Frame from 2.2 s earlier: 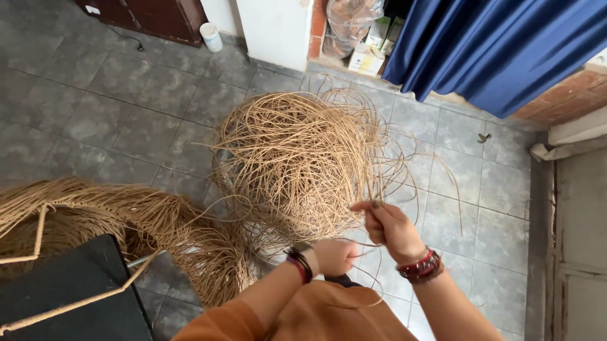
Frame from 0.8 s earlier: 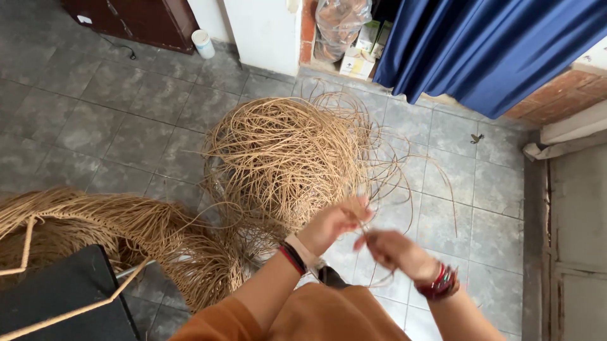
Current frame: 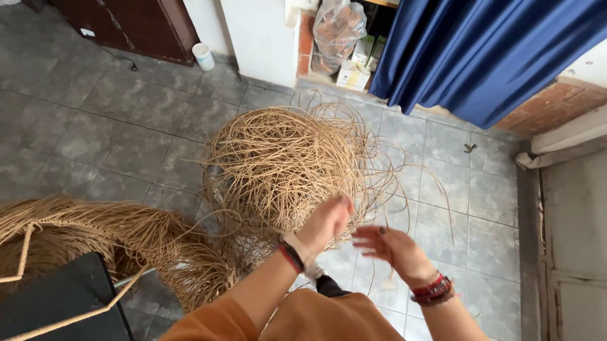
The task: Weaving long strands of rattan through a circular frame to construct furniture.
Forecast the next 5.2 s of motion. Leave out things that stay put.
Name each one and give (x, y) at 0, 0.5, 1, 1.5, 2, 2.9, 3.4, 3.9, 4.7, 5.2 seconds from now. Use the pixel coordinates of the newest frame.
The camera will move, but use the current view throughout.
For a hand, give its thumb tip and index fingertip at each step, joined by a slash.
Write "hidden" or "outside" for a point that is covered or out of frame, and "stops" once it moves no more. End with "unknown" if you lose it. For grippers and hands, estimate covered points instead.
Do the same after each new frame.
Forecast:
long tan rattan strand: (372, 218) (348, 221) (351, 227) (350, 242) (332, 218) (293, 215) (212, 312) outside outside outside
left hand: (341, 204)/(352, 218) (320, 190)/(324, 204) (326, 188)/(338, 189) (344, 254)/(345, 250) (293, 174)/(311, 175) (223, 237)/(231, 237) outside outside outside outside
right hand: (380, 228)/(358, 230) (366, 233)/(352, 241) (358, 235)/(351, 252) (340, 208)/(327, 218) (351, 240)/(339, 253) (342, 201)/(344, 204) (243, 242)/(247, 236) outside outside outside

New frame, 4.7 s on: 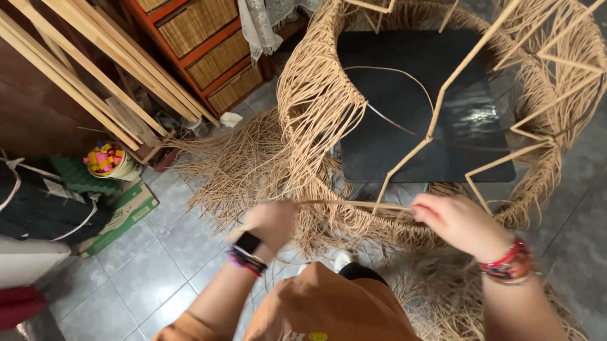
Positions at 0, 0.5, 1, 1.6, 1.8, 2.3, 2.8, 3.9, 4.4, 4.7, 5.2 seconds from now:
long tan rattan strand: (351, 204) (358, 167) (379, 156) (371, 153) (377, 141) (380, 118) (384, 134) (387, 143) (382, 146) (380, 147) (376, 147)
left hand: (300, 218)/(291, 216) (317, 192)/(312, 191) (340, 160)/(346, 155) (340, 159)/(342, 152) (352, 149)/(351, 138) (382, 138)/(385, 127) (392, 159)/(395, 158) (385, 161)/(388, 156) (381, 199)/(385, 204) (372, 199)/(376, 203) (371, 206)/(370, 204)
right hand: (412, 215)/(404, 213) (409, 162)/(405, 169) (425, 155)/(413, 156) (413, 153)/(406, 156) (420, 141)/(412, 139) (398, 122)/(400, 116) (393, 160)/(390, 155) (396, 150)/(391, 147) (385, 146)/(378, 143) (383, 145)/(376, 143) (382, 145)/(373, 140)

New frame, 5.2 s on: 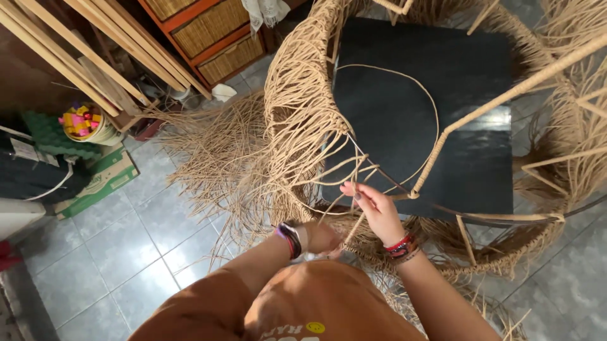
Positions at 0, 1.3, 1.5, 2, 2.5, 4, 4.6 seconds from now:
long tan rattan strand: (354, 185) (355, 184) (354, 183) (350, 182) (353, 179) (354, 174) (323, 150)
left hand: (339, 244)/(338, 242) (336, 235)/(332, 237) (324, 244)/(321, 245) (336, 207)/(346, 203) (348, 179)/(356, 179) (344, 188)/(343, 202) (301, 178)/(309, 161)
right hand: (355, 194)/(347, 184) (358, 197)/(347, 184) (357, 195)/(344, 182) (352, 196)/(346, 182) (354, 196)/(345, 194) (334, 222)/(333, 226) (345, 144)/(355, 147)

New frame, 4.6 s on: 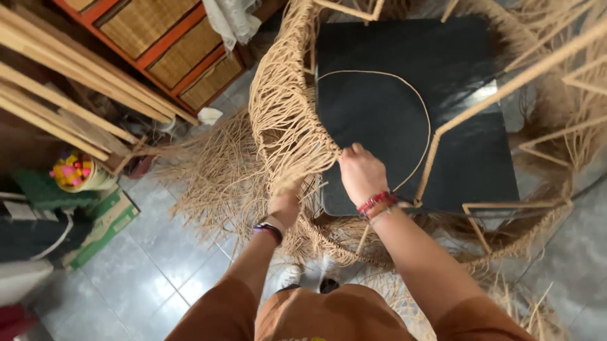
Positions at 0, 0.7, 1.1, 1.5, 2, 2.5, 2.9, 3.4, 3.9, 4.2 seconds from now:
left hand: (300, 199)/(305, 180) outside outside outside outside outside outside outside outside outside
right hand: (339, 162)/(349, 163) outside outside outside outside outside outside outside outside outside

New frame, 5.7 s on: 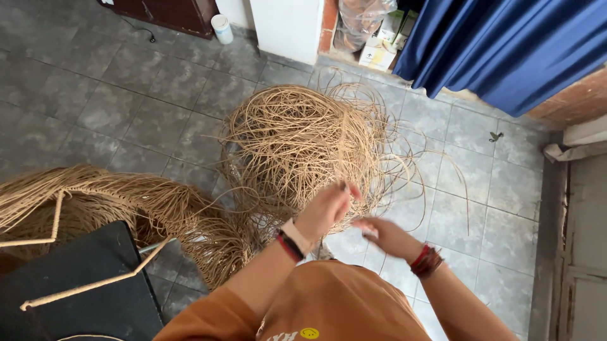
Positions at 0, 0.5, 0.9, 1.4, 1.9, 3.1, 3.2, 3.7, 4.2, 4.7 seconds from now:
long tan rattan strand: (351, 210) (337, 230) (355, 199) (341, 195) (332, 197) (380, 203) (386, 201) (314, 290) outside outside
left hand: (347, 187)/(357, 199) (320, 172)/(339, 175) (338, 193)/(350, 193) (331, 228)/(341, 232) (313, 181)/(335, 173) (379, 225)/(359, 195) (391, 220)/(377, 188) (331, 312)/(284, 298) outside outside
right hand: (364, 238)/(358, 229) (355, 238)/(349, 235) (359, 202)/(350, 219) (366, 164)/(349, 157) (348, 220)/(349, 236) (411, 197)/(417, 201) (385, 206)/(384, 204) (332, 246)/(324, 245) outside outside

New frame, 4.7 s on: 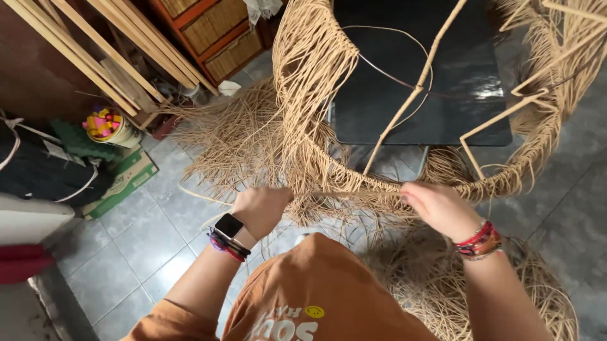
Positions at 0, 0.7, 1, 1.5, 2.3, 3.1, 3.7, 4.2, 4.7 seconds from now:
long tan rattan strand: (337, 194) (322, 174) (318, 149) (273, 188) (250, 180) (294, 178) (263, 185) (262, 193) (281, 195)
left hand: (291, 204)/(288, 200) (313, 187)/(314, 181) (263, 207)/(263, 207) (265, 207)/(267, 208) (231, 188)/(237, 189) (287, 190)/(286, 192) (218, 200)/(216, 207) (248, 197)/(240, 204) (294, 200)/(278, 169)
right hand: (408, 201)/(398, 192) (329, 189)/(329, 190) (379, 134)/(381, 145) (286, 178)/(281, 171) (269, 188)/(263, 191) (305, 173)/(299, 177) (328, 157)/(307, 155) (288, 186)/(272, 186) (296, 188)/(290, 192)

